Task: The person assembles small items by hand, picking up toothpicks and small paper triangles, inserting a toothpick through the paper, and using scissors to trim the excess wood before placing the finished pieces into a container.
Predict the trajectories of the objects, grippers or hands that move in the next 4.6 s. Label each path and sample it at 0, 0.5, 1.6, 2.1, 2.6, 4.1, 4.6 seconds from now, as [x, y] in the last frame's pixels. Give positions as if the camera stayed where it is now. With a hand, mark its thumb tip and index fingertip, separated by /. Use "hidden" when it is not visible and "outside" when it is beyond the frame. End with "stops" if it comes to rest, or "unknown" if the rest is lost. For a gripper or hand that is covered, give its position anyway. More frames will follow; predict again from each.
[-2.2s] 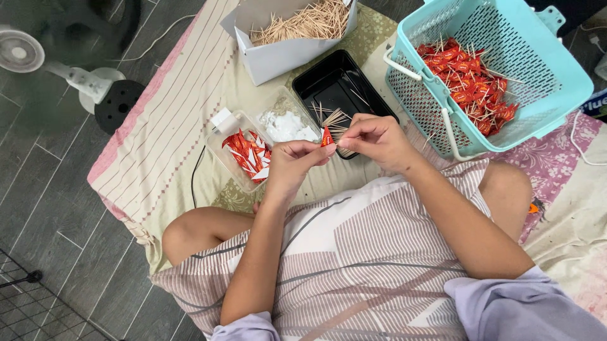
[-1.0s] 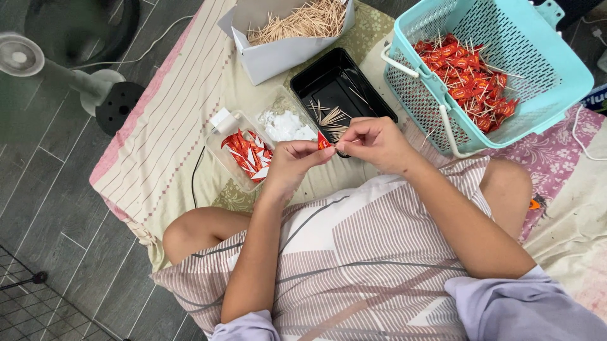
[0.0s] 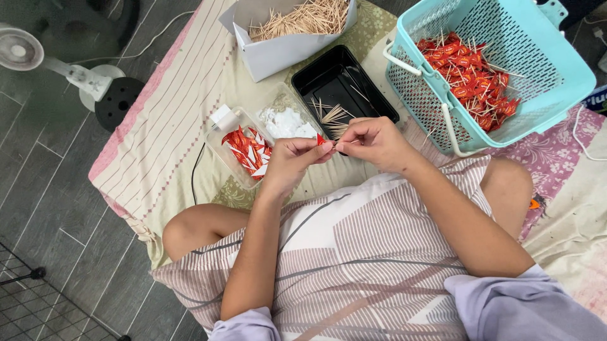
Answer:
red paper flag on a toothpick: [322, 142] [322, 142] [322, 142] [322, 140] [321, 142] [323, 138] [339, 115]
left hand: [326, 146]/[330, 146] [325, 145]/[330, 143] [324, 145]/[330, 143] [326, 149]/[326, 151] [324, 149]/[328, 149] [289, 116]/[314, 115] [342, 159]/[346, 161]
right hand: [341, 148]/[339, 148] [340, 147]/[339, 148] [339, 148]/[338, 148] [339, 146]/[339, 146] [339, 147]/[338, 146] [340, 134]/[338, 126] [355, 114]/[353, 108]

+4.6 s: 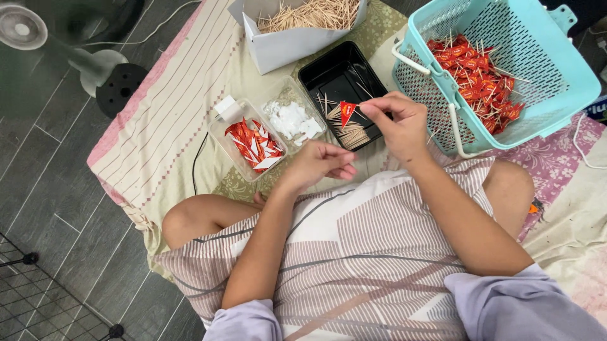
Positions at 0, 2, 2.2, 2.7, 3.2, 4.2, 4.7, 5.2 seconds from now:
red paper flag on a toothpick: [348, 111] [340, 102] [322, 104] [353, 117] stops
orange and red scissors: [535, 207] outside [383, 137] [364, 158] [365, 160] stops
left hand: [347, 156]/[351, 158] [324, 103]/[327, 93] [309, 109]/[308, 91] [342, 124]/[339, 106] [340, 120]/[338, 106] [337, 124]/[337, 111] stops
right hand: [364, 111]/[363, 105] [596, 131]/outside [390, 170]/[387, 142] [366, 183]/[349, 178] [367, 184]/[353, 184] [367, 188]/[355, 187] stops

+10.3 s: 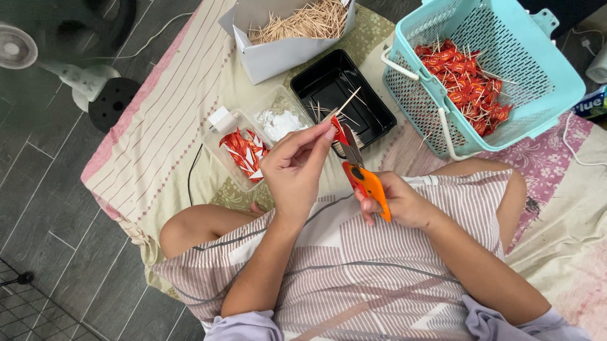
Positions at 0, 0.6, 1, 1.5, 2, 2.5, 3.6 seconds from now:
red paper flag on a toothpick: [339, 127] [340, 127] [344, 130] [345, 131] [349, 133] [346, 143] [366, 168]
orange and red scissors: [358, 173] [358, 173] [359, 173] [358, 173] [359, 173] [359, 175] [398, 171]
left hand: [329, 136]/[326, 121] [329, 137]/[326, 124] [333, 141]/[332, 125] [333, 141]/[331, 126] [337, 144]/[336, 129] [334, 143]/[333, 132] [351, 158]/[363, 168]
right hand: [360, 205]/[360, 202] [360, 206]/[361, 203] [360, 206]/[362, 204] [359, 206]/[362, 204] [356, 207]/[362, 204] [350, 206]/[360, 195] [376, 212]/[386, 165]

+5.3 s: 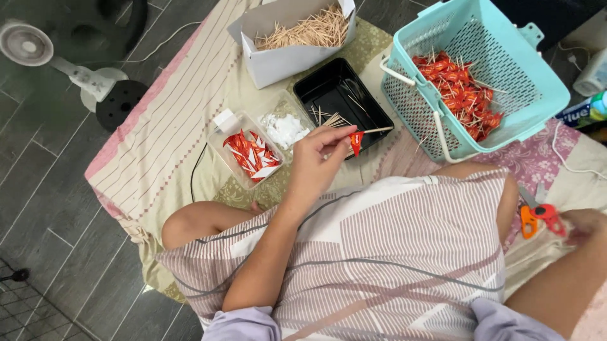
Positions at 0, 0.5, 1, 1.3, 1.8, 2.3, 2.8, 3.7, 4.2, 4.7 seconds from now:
left hand: [347, 141]/[354, 127] [342, 131]/[350, 114] [217, 108]/[227, 130] [247, 138]/[248, 133] [252, 144]/[255, 142] [243, 136]/[245, 134] [248, 135]/[243, 132] [237, 125]/[237, 122] [233, 124]/[234, 120] [228, 110]/[227, 94]

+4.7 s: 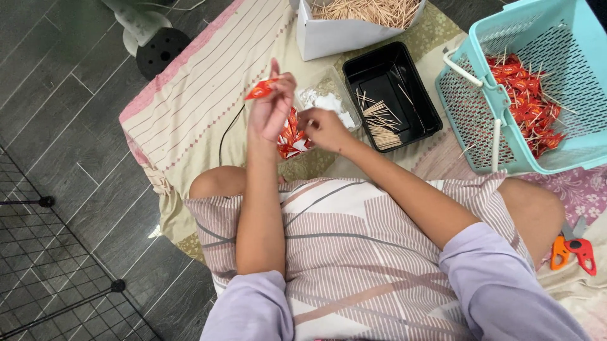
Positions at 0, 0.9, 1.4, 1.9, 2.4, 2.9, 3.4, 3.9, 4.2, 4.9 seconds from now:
single wooden toothpick: hidden [355, 58] [360, 60] [346, 75] [351, 70] [349, 62] hidden hidden hidden hidden
red and white diamond-shaped paper: [263, 90] [340, 94] [355, 99] [347, 107] [348, 103] [339, 97] [298, 87] [314, 82] [316, 77] [303, 81]
clear tub of white paper scraps: [325, 102] [325, 102] [325, 102] [325, 102] [325, 102] [325, 102] [325, 102] [316, 92] [317, 93] [319, 102]
left hand: [272, 79]/[273, 62] [328, 96]/[331, 83] [309, 81]/[318, 91] [325, 86]/[335, 86] [329, 89]/[332, 89] [328, 100]/[331, 98] [292, 91]/[296, 92] [309, 90]/[307, 87] [311, 86]/[310, 82] [300, 87]/[298, 85]
right hand: [305, 126]/[300, 124] [361, 73]/[359, 85] [372, 70]/[374, 84] [361, 82]/[362, 96] [365, 79]/[365, 92] [361, 75]/[358, 87] [339, 117]/[336, 123] [355, 103]/[352, 99] [355, 109]/[354, 109] [347, 120]/[347, 119]

